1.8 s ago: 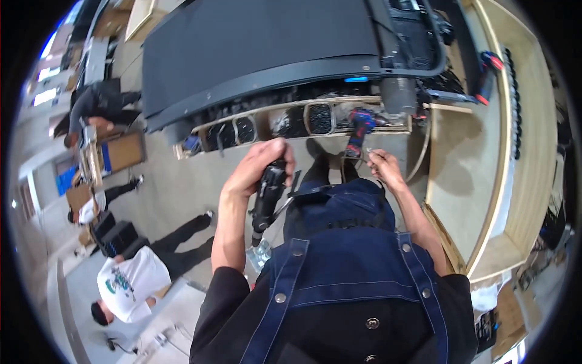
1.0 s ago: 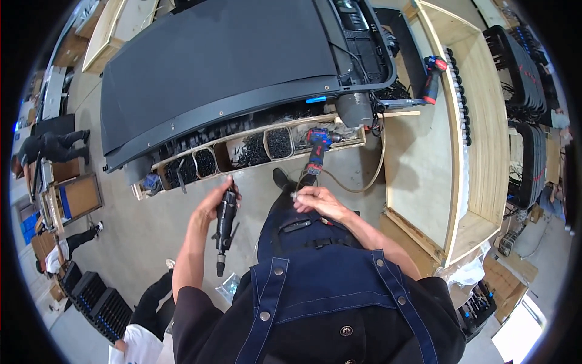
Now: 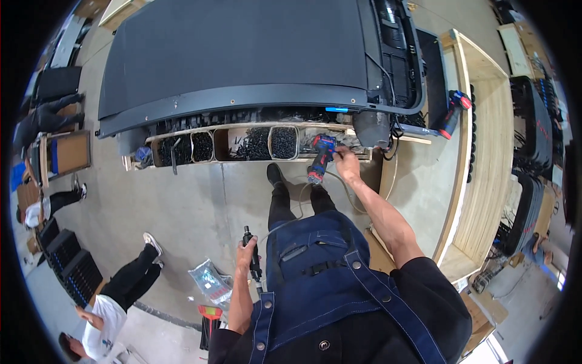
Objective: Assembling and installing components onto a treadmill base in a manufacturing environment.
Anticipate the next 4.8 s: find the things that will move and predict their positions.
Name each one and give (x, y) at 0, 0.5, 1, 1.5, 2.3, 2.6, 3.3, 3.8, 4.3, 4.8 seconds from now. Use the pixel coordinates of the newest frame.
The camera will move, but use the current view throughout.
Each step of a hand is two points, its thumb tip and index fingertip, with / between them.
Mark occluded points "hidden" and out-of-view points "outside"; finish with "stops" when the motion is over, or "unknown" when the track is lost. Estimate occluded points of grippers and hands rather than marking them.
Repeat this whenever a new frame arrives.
black pneumatic screwdriver: (253, 258) (299, 280) (308, 273) (308, 271) (275, 259) (266, 244) (297, 232) (291, 240) (299, 244) (298, 248)
long silver driver bit: hidden hidden hidden hidden (307, 144) (310, 158) (307, 205) (307, 210) (323, 224) (314, 223)
left hand: (255, 239)/(251, 245) (299, 262)/(293, 268) (306, 256)/(305, 262) (307, 254)/(305, 261) (279, 247)/(274, 250) (277, 235)/(267, 230) (313, 235)/(304, 204) (299, 238)/(294, 209) (311, 244)/(301, 217) (315, 252)/(301, 222)
right hand: (335, 153)/(335, 151) (305, 153)/(303, 155) (309, 143)/(309, 144) (307, 149)/(309, 149) (307, 148)/(304, 137) (315, 161)/(306, 148) (312, 211)/(303, 207) (331, 200)/(321, 185) (335, 212)/(333, 222) (323, 221)/(323, 224)

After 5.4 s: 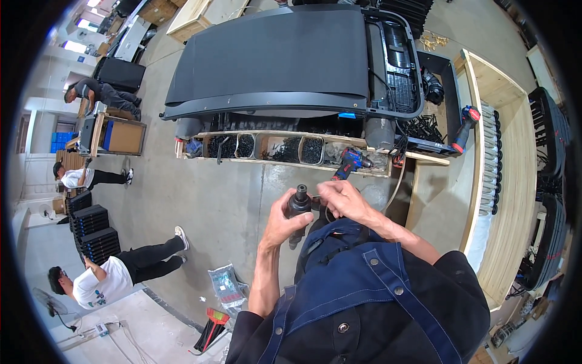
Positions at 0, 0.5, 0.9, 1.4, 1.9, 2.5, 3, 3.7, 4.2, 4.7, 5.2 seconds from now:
black pneumatic screwdriver: (298, 213) (301, 212) (300, 213) (298, 215) (301, 209) (305, 206) (307, 202) (313, 197) (317, 196) (321, 197) (316, 230)
long silver driver bit: (316, 197) (320, 195) (317, 196) (321, 197) (323, 194) (324, 195) (327, 189) (344, 160) (334, 174) (336, 175) (320, 156)
left hand: (310, 216)/(308, 198) (316, 219)/(312, 200) (313, 217)/(309, 197) (306, 219)/(309, 199) (315, 217)/(312, 198) (322, 216)/(317, 195) (320, 212)/(316, 192) (329, 210)/(324, 190) (332, 209)/(326, 189) (334, 211)/(328, 188) (333, 199)/(335, 197)
right hand: (320, 188)/(321, 202) (329, 186)/(332, 199) (327, 192)/(320, 192) (331, 175)/(328, 197) (330, 188)/(336, 195) (329, 184)/(332, 198) (334, 190)/(331, 183) (355, 150)/(353, 153) (342, 167)/(341, 165) (343, 170)/(345, 167) (329, 189)/(330, 189)

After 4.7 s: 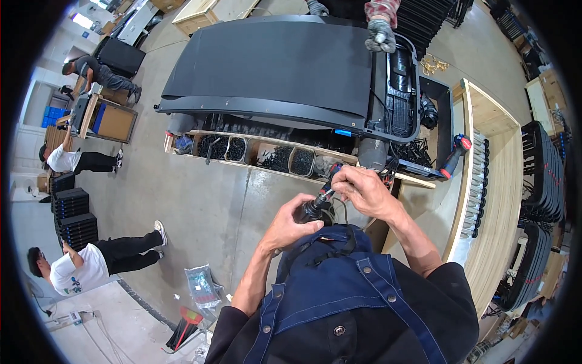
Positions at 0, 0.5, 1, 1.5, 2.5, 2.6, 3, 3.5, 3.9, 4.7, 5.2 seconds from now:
black pneumatic screwdriver: (311, 210) (303, 241) (301, 206) (306, 209) (304, 206) (302, 207) (288, 194) (285, 170) (330, 221) (388, 213) (432, 216)
long silver driver bit: (329, 191) (316, 171) (302, 151) (301, 157) (311, 161) (307, 160) (304, 143) (256, 127) (324, 192) (378, 183) (412, 176)
left hand: (322, 224)/(318, 202) (323, 213)/(324, 211) (298, 158)/(309, 161) (297, 158)/(310, 164) (307, 163)/(315, 168) (306, 162)/(314, 168) (297, 146)/(305, 150) (258, 135)/(266, 133) (321, 199)/(325, 197) (255, 209)/(256, 213) (286, 190)/(286, 193)
right hand: (337, 186)/(338, 185) (320, 203)/(320, 203) (300, 137)/(296, 140) (299, 151)/(299, 158) (311, 151)/(309, 159) (309, 149)/(307, 158) (311, 130)/(304, 135) (287, 207)/(301, 184) (325, 236)/(337, 234) (394, 208)/(389, 212) (437, 242)/(425, 237)

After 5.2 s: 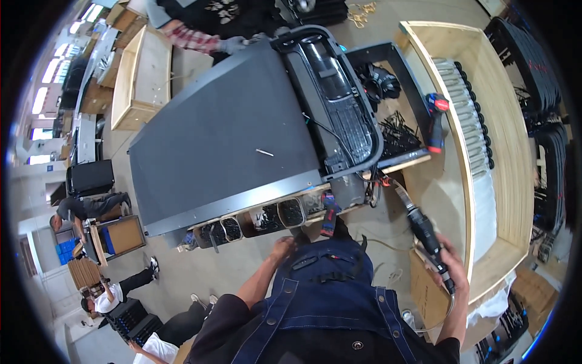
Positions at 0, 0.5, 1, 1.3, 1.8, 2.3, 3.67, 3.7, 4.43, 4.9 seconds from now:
black pneumatic screwdriver: (426, 237) (424, 178) (415, 172) (411, 170) stops
short silver driver bit: (265, 153) (265, 153) (266, 157) (282, 209) (315, 216) hidden hidden hidden hidden hidden
L-shaped metal socket wrench: (213, 239) (213, 239) (213, 239) (213, 239) (213, 239) (213, 239) (217, 248) (215, 251) (222, 208) (219, 209)
left hand: (292, 237)/(294, 237) (248, 209)/(250, 206) (255, 159)/(256, 150) (281, 198)/(280, 195) (315, 217)/(315, 221) (277, 269)/(279, 270) (224, 257)/(231, 258) (222, 260)/(229, 261) (216, 230)/(224, 228) (214, 230)/(222, 228)
right hand: (444, 247)/(433, 237) (425, 172)/(414, 171) (421, 167)/(414, 166) (439, 179)/(435, 181) (399, 228)/(397, 223) (333, 240)/(336, 229) (217, 233)/(222, 227) (219, 242)/(224, 236) (231, 217)/(239, 214) (229, 217)/(235, 213)

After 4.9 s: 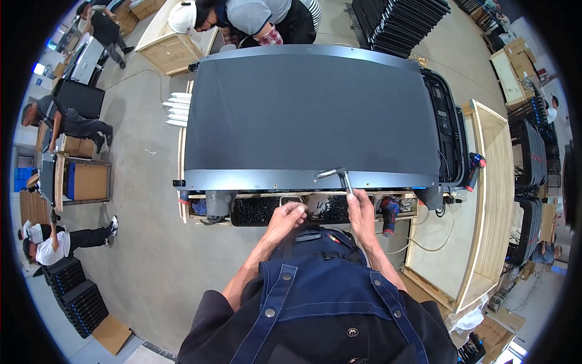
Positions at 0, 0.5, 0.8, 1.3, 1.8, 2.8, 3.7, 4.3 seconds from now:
L-shaped metal socket wrench: (346, 184) (350, 183) (320, 208) (334, 225) (332, 186) (302, 201) (320, 193) (310, 229)
left hand: (302, 207)/(305, 208) (308, 209)/(312, 209) (321, 208)/(326, 206) (322, 225)/(332, 217) (269, 171)/(265, 159) stops
right hand: (352, 196)/(349, 194) (356, 194)/(347, 197) (329, 214)/(316, 217) (341, 219)/(329, 230) (338, 202)/(332, 210) (311, 216)/(309, 223) (332, 207)/(328, 218) (318, 236)/(322, 240)

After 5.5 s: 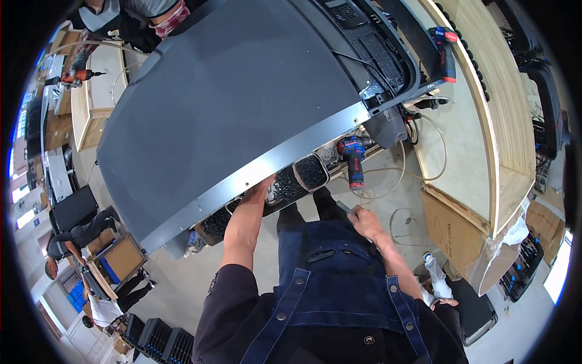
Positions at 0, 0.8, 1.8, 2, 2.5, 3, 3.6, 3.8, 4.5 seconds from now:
L-shaped metal socket wrench: (346, 209) (351, 214) (338, 198) (297, 190) (238, 177) (192, 182) (227, 201) (216, 193) (220, 162)
small black plastic piece: hidden hidden (290, 199) (287, 217) (238, 197) (191, 203) (194, 199) stops
left hand: (268, 159)/(263, 156) (297, 144)/(293, 140) (287, 206)/(285, 199) (281, 219)/(276, 218) (234, 223)/(226, 208) (187, 212)/(182, 205) (193, 202)/(188, 199) (192, 206)/(189, 202) (192, 215)/(192, 204)
right hand: (350, 215)/(354, 212) (352, 221)/(356, 219) (333, 220)/(340, 214) (294, 217)/(308, 206) (242, 192)/(241, 187) (197, 198)/(206, 191) (232, 213)/(234, 195) (221, 206)/(222, 186) (217, 175)/(216, 193)

